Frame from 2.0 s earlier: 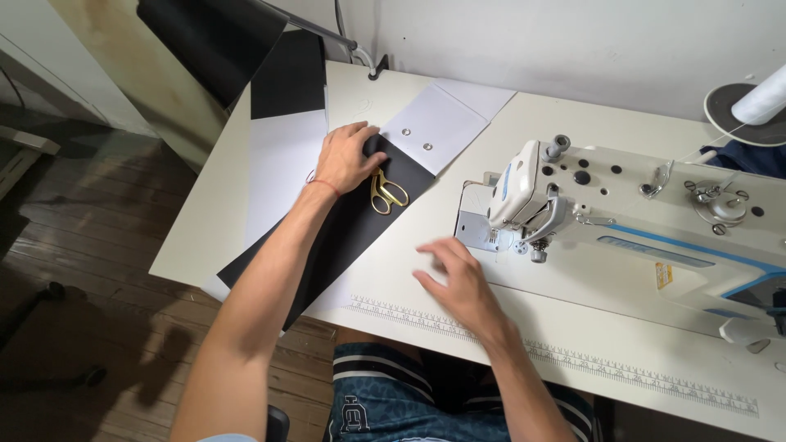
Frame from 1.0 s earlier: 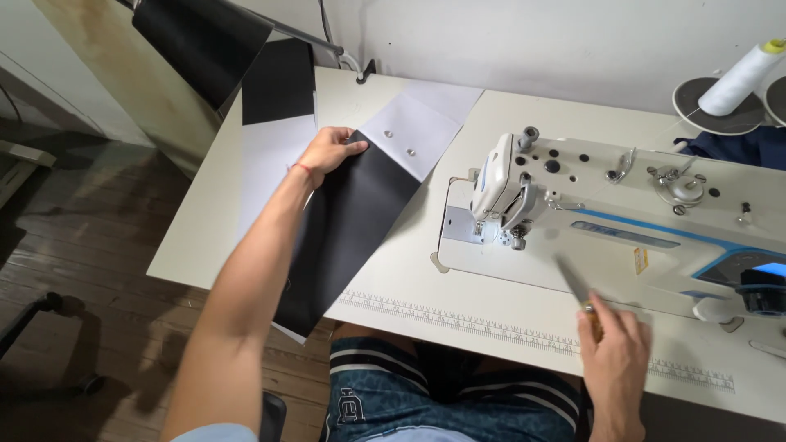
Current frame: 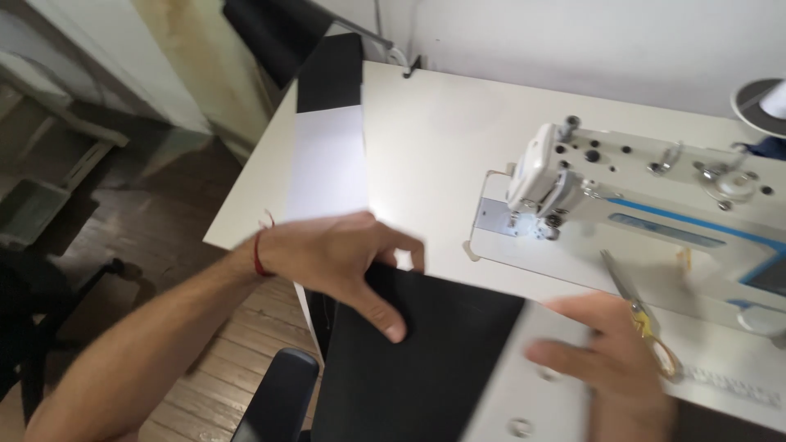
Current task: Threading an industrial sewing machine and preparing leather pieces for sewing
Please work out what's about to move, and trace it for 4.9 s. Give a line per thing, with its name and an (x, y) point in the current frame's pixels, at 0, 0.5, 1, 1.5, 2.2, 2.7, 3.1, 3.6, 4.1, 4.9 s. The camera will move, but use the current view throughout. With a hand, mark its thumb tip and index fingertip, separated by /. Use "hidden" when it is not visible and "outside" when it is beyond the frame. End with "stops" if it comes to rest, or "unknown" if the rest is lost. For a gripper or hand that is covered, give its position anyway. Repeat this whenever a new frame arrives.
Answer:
black and white leather strip with eyelets: (430, 362) (468, 322) (438, 252) (440, 257) (420, 230) (422, 229) (424, 228) (423, 227) (424, 225) (419, 229)
left hand: (400, 341)/(407, 293) (438, 259)/(383, 248) (395, 191)/(375, 185) (478, 230)/(481, 186) (502, 250)/(509, 206) (497, 286)/(509, 228) stops
right hand: (533, 363)/(544, 337) (601, 334)/(631, 323) (488, 287)/(510, 254) (490, 285)/(509, 247) (491, 276)/(511, 237) (491, 268)/(510, 236) (491, 264)/(511, 231) (492, 264)/(511, 232) (491, 264)/(511, 231) (549, 235)/(552, 236)

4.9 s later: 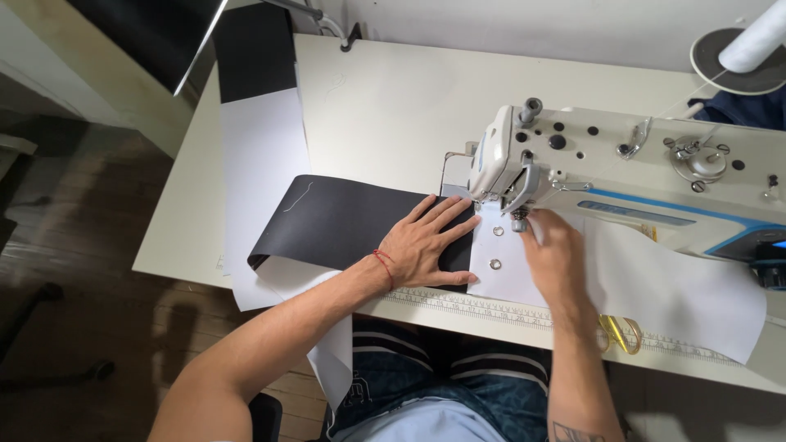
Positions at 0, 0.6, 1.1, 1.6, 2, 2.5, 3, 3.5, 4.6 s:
black and white leather strip with eyelets: (382, 228) (383, 225) (383, 227) (383, 225) (381, 225) (382, 219) (382, 215) (383, 210) (383, 193)
left hand: (475, 283)/(481, 217) (474, 280)/(480, 216) (474, 281)/(480, 217) (474, 281)/(480, 217) (472, 278)/(479, 215) (466, 256)/(477, 211) (466, 250)/(482, 219) (471, 257)/(467, 208) (472, 247)/(470, 194)
right hand: (521, 219)/(524, 219) (672, 279)/(724, 269) (667, 279)/(718, 271) (515, 274)/(522, 243) (463, 276)/(466, 244) (467, 277)/(469, 245) (467, 273)/(469, 243) (471, 267)/(470, 238) (469, 255)/(471, 230)

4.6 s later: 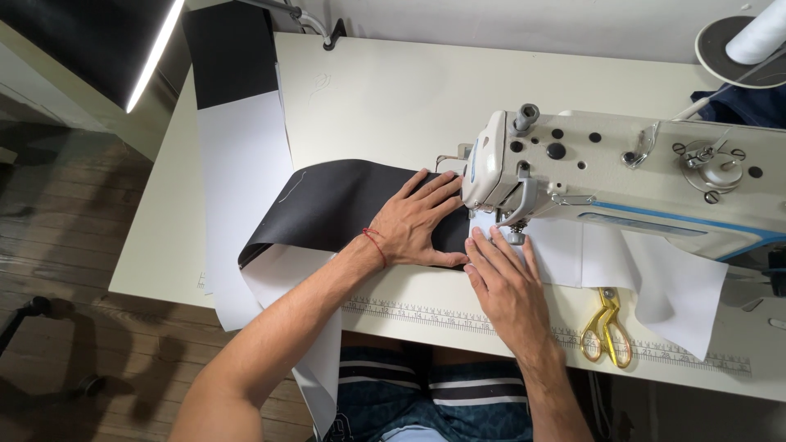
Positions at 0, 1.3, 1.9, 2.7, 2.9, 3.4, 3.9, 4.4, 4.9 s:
black and white leather strip with eyelets: (371, 204) (374, 186) (377, 181) (378, 170) (378, 175) (380, 172) (380, 168) (382, 164) (386, 161)
left hand: (466, 261)/(464, 203) (469, 254)/(475, 188) (467, 244)/(481, 186) (470, 232)/(482, 180) (468, 226)/(477, 186) (466, 225)/(479, 187) (466, 223)/(481, 183) (467, 219)/(481, 179) (468, 215)/(481, 178)
right hand: (463, 268)/(465, 241) (468, 266)/(470, 242) (470, 262)/(472, 239) (472, 256)/(474, 228) (471, 257)/(475, 230) (471, 256)/(475, 228) (472, 255)/(476, 224) (519, 273)/(522, 251) (678, 317)/(709, 294)

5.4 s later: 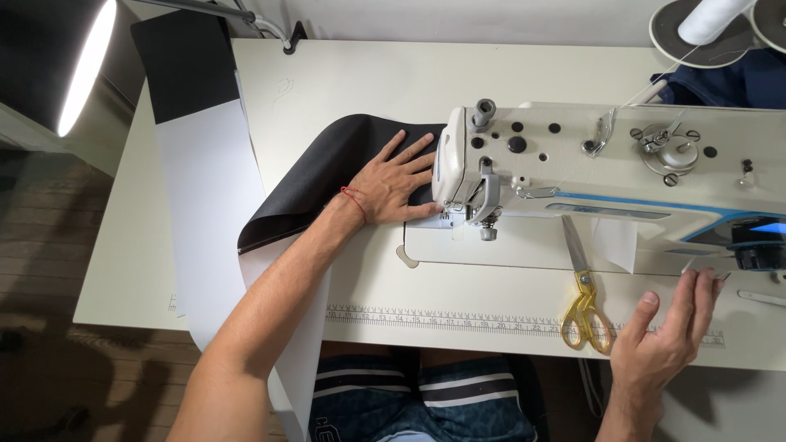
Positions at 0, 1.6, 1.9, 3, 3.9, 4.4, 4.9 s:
gold-handled scissors: (585, 287) (585, 287) (585, 287) (585, 287) (586, 289) (586, 302) (582, 310)
black and white leather strip with eyelets: (356, 160) (352, 165) (348, 163) (369, 183) (382, 167) (378, 181) (375, 174)
left hand: (440, 208)/(452, 169) (441, 206)/(452, 166) (440, 206)/(454, 165) (319, 294)/(310, 298) (364, 192)/(360, 154) (446, 157)/(452, 119) (408, 126)/(386, 106)
right hand: (655, 295)/(690, 273) (658, 294)/(671, 308) (654, 300)/(694, 280) (655, 301)/(701, 287) (572, 317)/(579, 295) (601, 348)/(602, 313) (599, 361)/(614, 314)

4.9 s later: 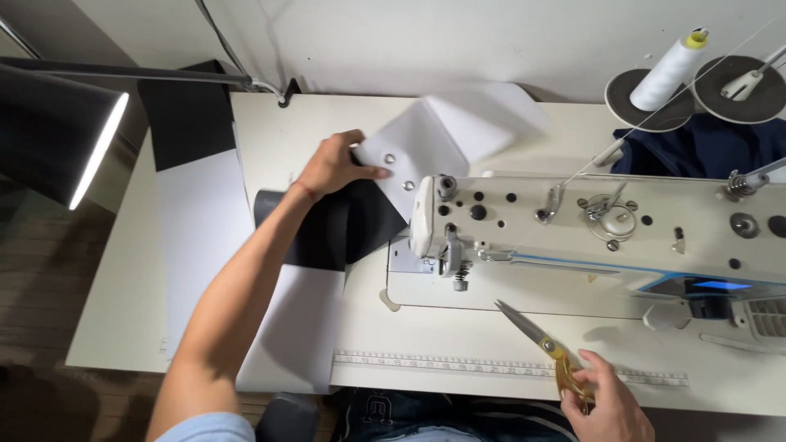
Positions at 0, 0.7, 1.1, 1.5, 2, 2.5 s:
gold-handled scissors: (551, 347) (361, 295) (382, 279) (476, 317) (534, 298) (534, 298)
black and white leather strip with eyelets: (356, 219) (300, 276) (304, 282) (290, 319) outside hidden
left hand: (386, 176)/(367, 157) (302, 193)/(288, 183) (290, 206)/(290, 198) (292, 258)/(298, 242) outside unknown
right hand: (569, 398)/(582, 351) (374, 305)/(347, 330) (386, 290)/(368, 299) (473, 351)/(469, 334) (509, 341)/(497, 322) (263, 392)/(215, 339)

